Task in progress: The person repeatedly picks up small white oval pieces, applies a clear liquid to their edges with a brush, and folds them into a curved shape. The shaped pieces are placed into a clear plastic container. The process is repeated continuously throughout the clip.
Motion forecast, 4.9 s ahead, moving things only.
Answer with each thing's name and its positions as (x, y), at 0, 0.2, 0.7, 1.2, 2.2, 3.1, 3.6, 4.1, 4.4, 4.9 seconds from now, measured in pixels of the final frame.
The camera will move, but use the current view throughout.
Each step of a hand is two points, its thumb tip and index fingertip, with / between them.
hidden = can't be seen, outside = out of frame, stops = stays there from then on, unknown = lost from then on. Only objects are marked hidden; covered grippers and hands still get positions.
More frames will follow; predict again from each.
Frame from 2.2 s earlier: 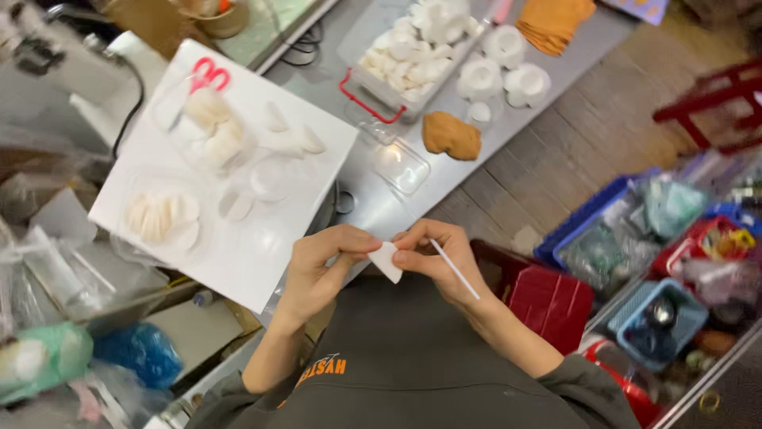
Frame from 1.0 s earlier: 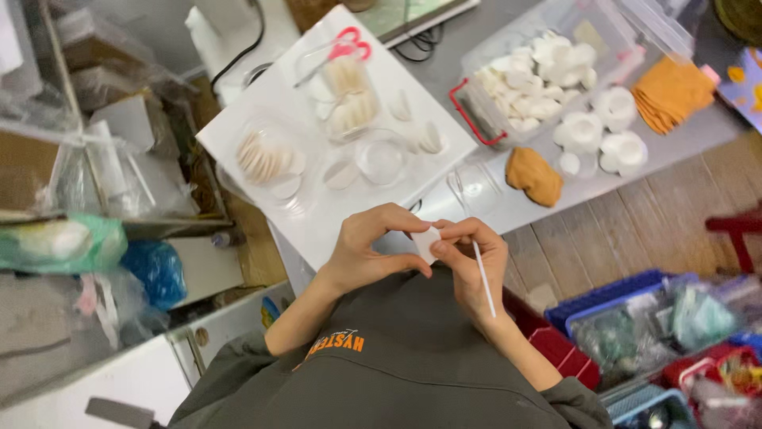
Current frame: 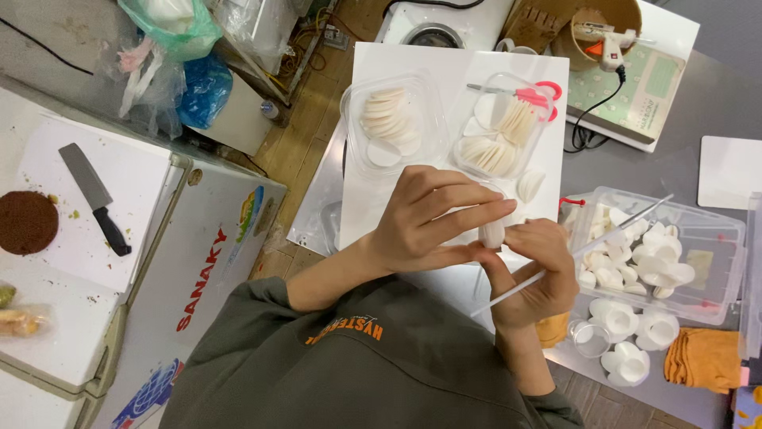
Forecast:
thin white brush: (574, 256) (543, 259) (534, 257) (533, 265) (630, 209) (607, 306) (601, 309) (587, 319) (584, 319) (583, 307)
white layered folded piece: (492, 230) (498, 240) (487, 241) (491, 253) (586, 200) (568, 196) stops
left hand: (500, 260)/(508, 203) (490, 281)/(509, 212) (464, 285)/(494, 219) (462, 281)/(488, 231) (428, 238)/(432, 195) (397, 166)/(401, 150) (402, 164)/(392, 159) (400, 155)/(395, 158) (402, 159)/(399, 162) (406, 160)/(402, 167)
right hand: (476, 254)/(519, 243) (514, 283)/(528, 252) (490, 270)/(518, 258) (501, 278)/(520, 267) (570, 203)/(599, 217) (618, 312)/(597, 281) (611, 318)/(586, 276) (597, 312)/(573, 274) (592, 311)/(567, 273) (589, 307)/(564, 272)

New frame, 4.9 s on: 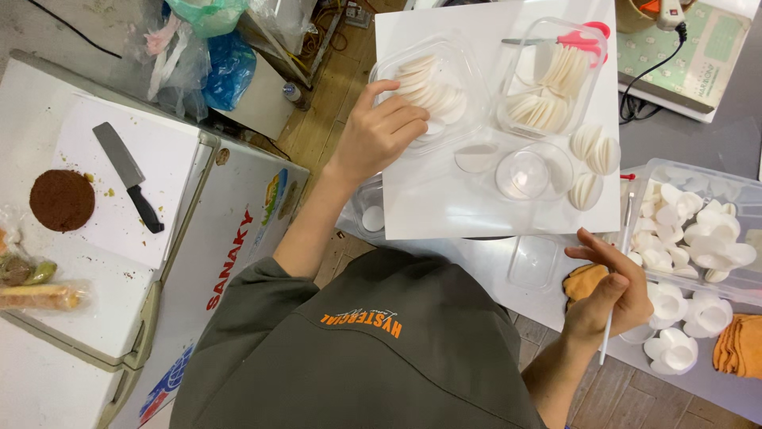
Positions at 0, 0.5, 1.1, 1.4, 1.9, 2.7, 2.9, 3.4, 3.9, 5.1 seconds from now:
thin white brush: (617, 280) (613, 276) (612, 278) (593, 279) (615, 275) (613, 272) (587, 267) (566, 266) (577, 269) (596, 271)
white folded oval piece: hidden hidden hidden (486, 189) (563, 234) (563, 241) (533, 233) (511, 243) (525, 245) (554, 263)
white folded oval piece: hidden hidden hidden hidden hidden (481, 153) (499, 235) (510, 236) hidden hidden
left hand: (423, 121)/(418, 129) (424, 126)/(417, 129) (429, 118)/(431, 107) (477, 182)/(486, 139) (481, 143)/(479, 129) (464, 166)/(462, 164) (479, 217)/(490, 213) (504, 222)/(512, 214) (514, 236)/(517, 220) (527, 282)/(543, 286)
right hand: (625, 279)/(595, 244) (621, 275)/(592, 242) (611, 269)/(590, 241) (580, 234)/(565, 210) (571, 238)/(579, 231) (571, 245)/(581, 235) (547, 244)/(554, 231) (524, 251)/(531, 238) (531, 246)/(539, 235) (565, 281)/(566, 263)

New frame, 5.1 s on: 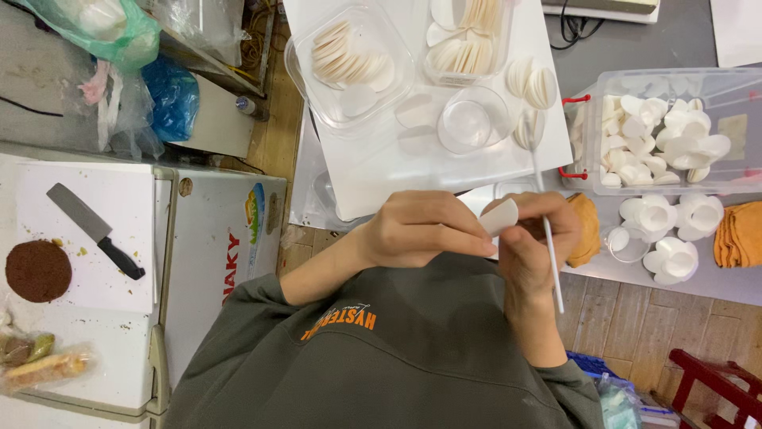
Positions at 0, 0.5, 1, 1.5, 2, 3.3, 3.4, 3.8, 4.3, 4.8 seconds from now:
thin white brush: (544, 214) (551, 220) (551, 227) (514, 108) (584, 247) (530, 136) (557, 163) (564, 224) (567, 217) (523, 207)
white folded oval piece: (498, 218) (487, 228) (460, 207) (396, 187) (438, 209) (420, 184) (417, 181) (433, 191) (453, 204) (473, 218)
left hand: (471, 245)/(483, 247) (471, 247)/(488, 217) (437, 231)/(447, 192) (373, 197)/(392, 175) (404, 209)/(433, 195) (411, 208)/(432, 138) (410, 199)/(443, 134) (419, 187)/(472, 145) (417, 187)/(473, 144) (455, 229)/(472, 176)
right hand: (516, 232)/(516, 214) (502, 220)/(511, 210) (497, 233)/(502, 214) (470, 108)/(492, 116) (597, 274)/(556, 235) (484, 122)/(506, 134) (507, 149)/(519, 153) (513, 214)/(510, 191) (515, 215)/(510, 193) (515, 229)/(498, 200)

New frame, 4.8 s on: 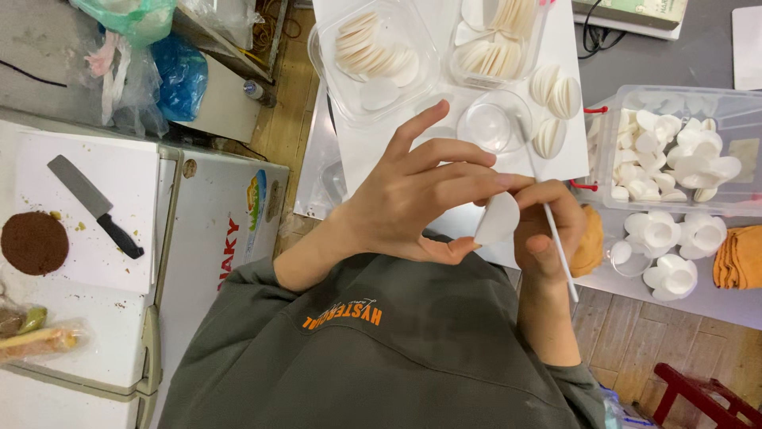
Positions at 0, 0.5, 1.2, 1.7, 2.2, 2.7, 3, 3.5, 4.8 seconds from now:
thin white brush: (548, 212) (571, 204) (565, 183) (564, 183) (560, 181) (544, 197) (526, 191) (504, 195) (516, 199)
white folded oval piece: (498, 219) (512, 200) (489, 166) (491, 163) (490, 162) (472, 184) (475, 183) (451, 203) (458, 188)
white folded oval piece: hidden hidden (482, 159) (484, 158) (482, 157) (469, 183) (473, 182) (446, 204) (403, 170)
left hand: (477, 229)/(507, 176) (443, 129)/(433, 121) (463, 164)/(463, 161) (465, 164)/(462, 167) (466, 167)/(462, 169) (468, 180)/(457, 148) (468, 178)/(447, 139) (438, 200)/(438, 190) (414, 109)/(417, 81)
right hand: (539, 234)/(522, 203) (528, 202)/(539, 199) (506, 168)/(530, 175) (503, 165)/(528, 171) (500, 165)/(524, 171) (480, 187)/(504, 189) (477, 193)/(493, 183) (462, 193)/(471, 188) (471, 189)/(475, 181)

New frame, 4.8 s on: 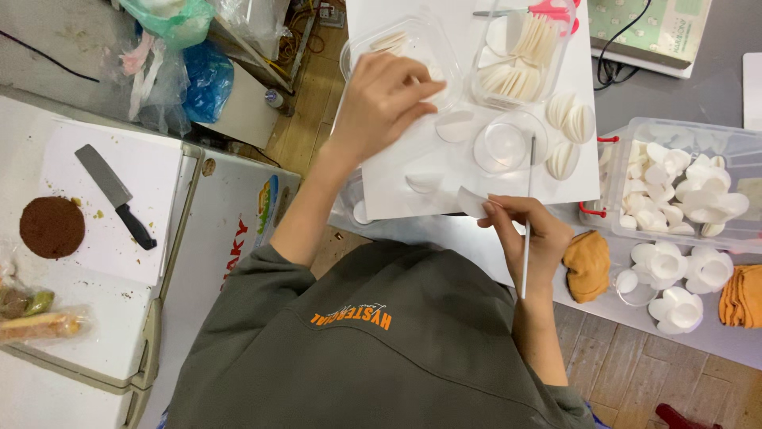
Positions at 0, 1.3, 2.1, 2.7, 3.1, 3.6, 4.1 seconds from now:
thin white brush: (529, 217) (522, 220) (522, 222) (532, 228) (546, 228) (553, 233) (571, 231)
white folded oval piece: (474, 203) (469, 207) (473, 213) (478, 211) (494, 205) (496, 211) (512, 215)
left hand: (439, 125)/(445, 99) (417, 89)/(413, 93) (481, 200)/(469, 182) (442, 131)/(453, 110) (452, 149)/(447, 142) (489, 195)/(490, 182) (495, 207)/(499, 193)
right hand: (486, 204)/(491, 196) (484, 207)/(488, 201) (484, 212)/(485, 204) (492, 215)/(494, 209) (506, 209)/(509, 204) (524, 221)/(524, 216) (528, 216)/(538, 209)

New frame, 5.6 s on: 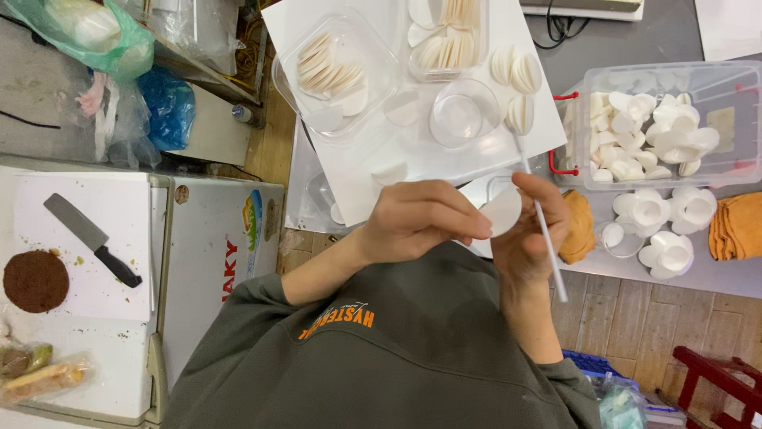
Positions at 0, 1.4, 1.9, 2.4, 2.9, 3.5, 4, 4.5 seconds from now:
thin white brush: (539, 214) (575, 221) (528, 242) (505, 103) (575, 211) (564, 228) (503, 204) (417, 229)
white folded oval piece: (500, 212) (467, 205) (453, 217) (391, 183) (424, 195) (441, 208) (385, 160) (358, 158)
left hand: (467, 236)/(479, 229) (453, 232)/(454, 180) (436, 232)/(453, 191) (368, 196)/(386, 175) (394, 199)/(419, 186) (409, 209)/(435, 198) (360, 175)/(384, 150) (332, 178)/(357, 152)
right hand: (531, 235)/(518, 199) (509, 231)/(525, 211) (458, 242)/(471, 219) (463, 103)/(482, 115) (551, 202)/(530, 189) (514, 228)/(506, 207) (451, 203)/(452, 181) (403, 213)/(392, 206)

